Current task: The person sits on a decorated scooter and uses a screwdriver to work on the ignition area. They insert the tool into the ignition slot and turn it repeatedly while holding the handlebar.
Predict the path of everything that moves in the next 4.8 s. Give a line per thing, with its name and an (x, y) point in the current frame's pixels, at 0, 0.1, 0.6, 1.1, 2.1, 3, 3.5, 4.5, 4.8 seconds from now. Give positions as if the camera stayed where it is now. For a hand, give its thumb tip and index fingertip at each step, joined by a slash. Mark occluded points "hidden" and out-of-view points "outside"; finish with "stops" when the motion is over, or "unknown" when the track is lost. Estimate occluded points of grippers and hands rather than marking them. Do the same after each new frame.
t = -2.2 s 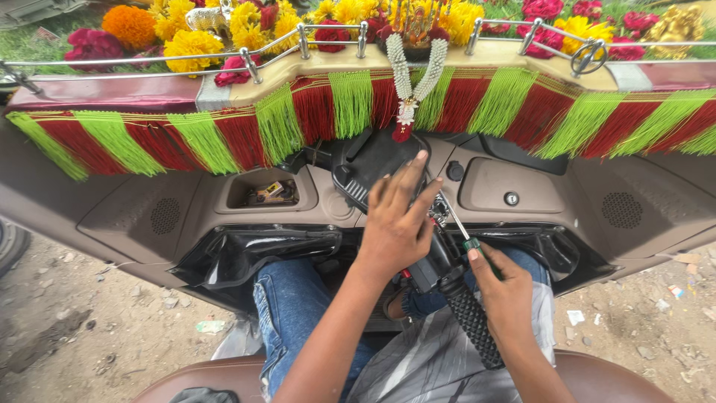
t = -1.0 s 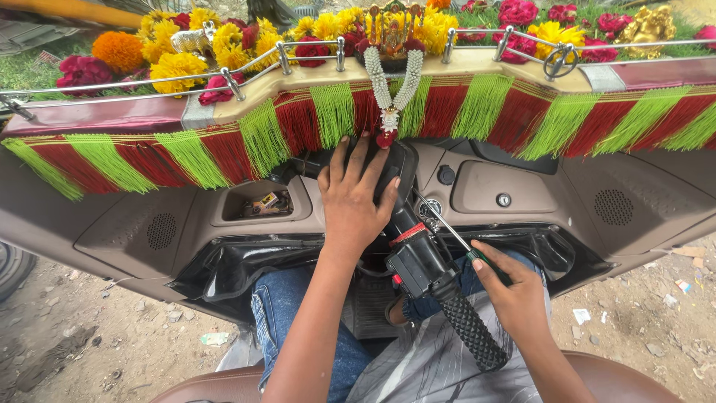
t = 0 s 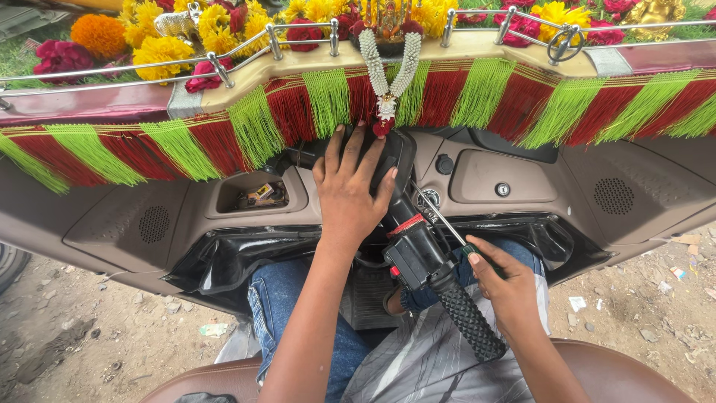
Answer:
green-handled screwdriver: (460, 238) (459, 238) (460, 238) (464, 227) (466, 226) (470, 223) (464, 221) (469, 224) (471, 219)
left hand: (392, 172)/(380, 137) (392, 173)/(380, 137) (392, 173)/(380, 137) (392, 172)/(381, 138) (392, 172)/(380, 138) (390, 174)/(386, 142) (489, 251)/(496, 209) (498, 248)/(504, 234) (487, 241)/(505, 224)
right hand: (472, 259)/(471, 240) (471, 260)/(470, 241) (471, 259)/(471, 239) (486, 246)/(475, 230) (485, 249)/(478, 229) (481, 245)/(483, 220) (492, 253)/(497, 239) (506, 263)/(517, 245) (506, 248)/(521, 237)

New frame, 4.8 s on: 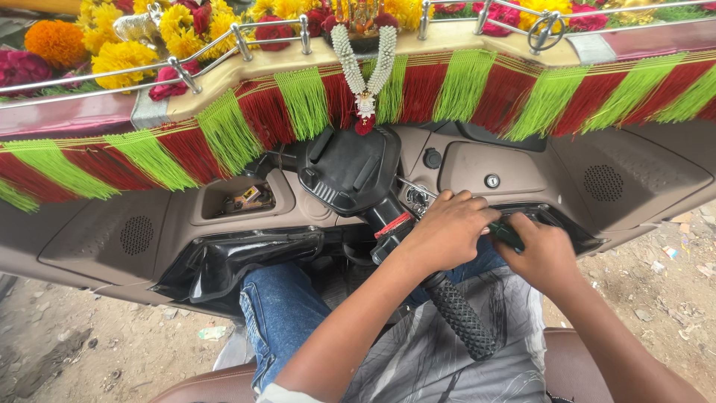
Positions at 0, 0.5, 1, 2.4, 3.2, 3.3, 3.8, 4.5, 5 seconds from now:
green-handled screwdriver: (462, 213) (460, 219) (454, 219) (446, 238) (414, 218) (432, 225) (458, 226) stops
left hand: (479, 235)/(496, 217) (478, 243)/(491, 210) (477, 240)/(478, 224) (470, 266)/(468, 255) (432, 238)/(435, 235) (450, 246)/(451, 243) (471, 250)/(482, 231) (471, 244)/(478, 229) (469, 244)/(478, 230)
right hand: (498, 240)/(513, 228) (484, 246)/(486, 242) (482, 249)/(486, 232) (479, 270)/(484, 264) (486, 255)/(491, 254) (501, 264)/(497, 243) (488, 256)/(478, 241) stops

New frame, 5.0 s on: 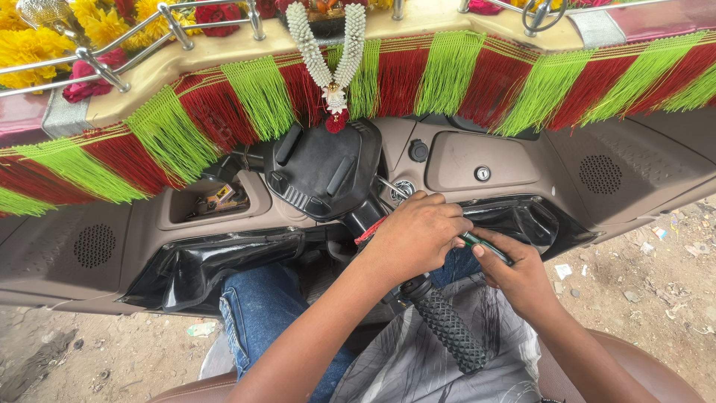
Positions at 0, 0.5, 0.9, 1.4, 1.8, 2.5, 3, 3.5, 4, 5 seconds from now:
left hand: (459, 245)/(468, 229) (442, 240)/(452, 225) (457, 251)/(443, 234) (446, 226)/(446, 219) (454, 228)/(450, 224) (450, 239)/(458, 234) (471, 227)/(469, 215) (447, 245)/(455, 237) (467, 233)/(479, 209) (437, 251)/(449, 242)
right hand: (475, 250)/(469, 234) (460, 240)/(463, 253) (459, 250)/(465, 244) (465, 241)/(481, 231) (477, 230)/(485, 255) (470, 259)/(487, 250) (476, 235)/(497, 220) (470, 247)/(480, 264) (475, 232)/(481, 246) (471, 247)/(485, 272)

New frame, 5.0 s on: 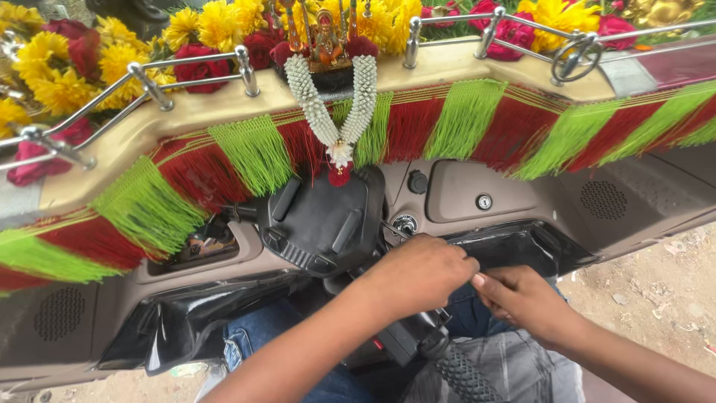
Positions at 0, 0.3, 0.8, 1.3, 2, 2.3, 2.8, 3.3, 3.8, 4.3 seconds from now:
green-handled screwdriver: (450, 263) (450, 259) (450, 243) (460, 236) (455, 233) (458, 232) (452, 229) (452, 233) (451, 237) (460, 230)
left hand: (445, 289)/(457, 278) (463, 281)/(469, 260) (473, 265)/(481, 247) (478, 258)/(492, 239) (476, 260)/(483, 238) (476, 253)/(481, 233) (448, 245)/(464, 241) (446, 247)/(461, 241) (444, 247)/(455, 243) (449, 244)/(461, 237)
right hand: (477, 278)/(493, 303) (476, 257)/(476, 285) (487, 269)/(493, 246) (488, 258)/(500, 241) (495, 237)/(495, 238) (492, 255)/(499, 233) (487, 238)/(481, 254) (474, 241)/(487, 259) (468, 257)/(479, 241) (494, 255)/(508, 247)

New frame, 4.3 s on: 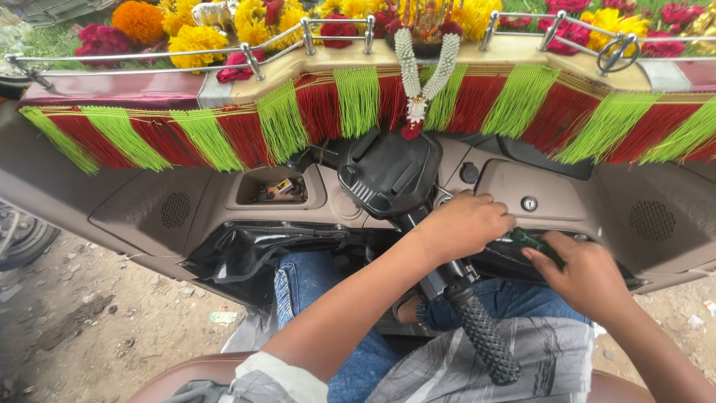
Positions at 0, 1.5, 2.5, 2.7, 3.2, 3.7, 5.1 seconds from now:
green-handled screwdriver: (499, 225) (506, 228) (505, 232) (509, 237) (504, 233) (502, 234) (497, 236)
left hand: (487, 231)/(499, 227) (511, 240)/(531, 223) (543, 266)/(532, 249) (541, 266)/(531, 247) (517, 247)/(528, 241) (514, 254)/(523, 244) (514, 255)/(519, 246)
right hand: (528, 256)/(544, 254) (558, 252)/(543, 252) (547, 267)/(550, 254) (565, 256)/(542, 268) (548, 272)/(556, 249) (542, 269)/(556, 255) (533, 270)/(549, 256)

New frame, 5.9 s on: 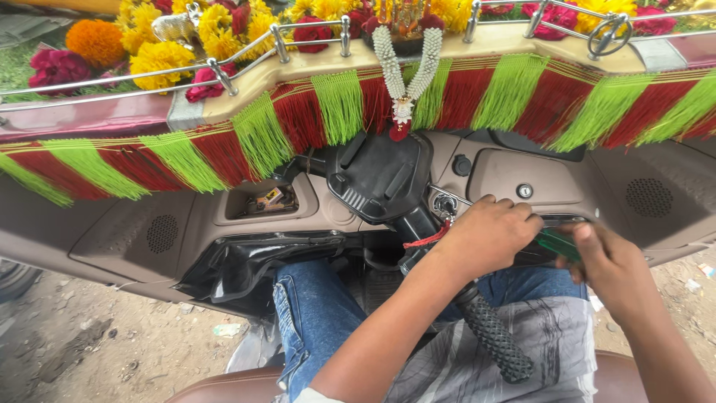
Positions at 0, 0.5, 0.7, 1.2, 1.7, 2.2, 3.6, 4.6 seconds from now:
right hand: (571, 231)/(563, 234) (541, 258)/(557, 245) (539, 257)/(555, 242) (540, 257)/(549, 233) (533, 258)/(541, 244) (541, 245)/(549, 243) (538, 245)/(529, 257) (551, 234)/(546, 254)

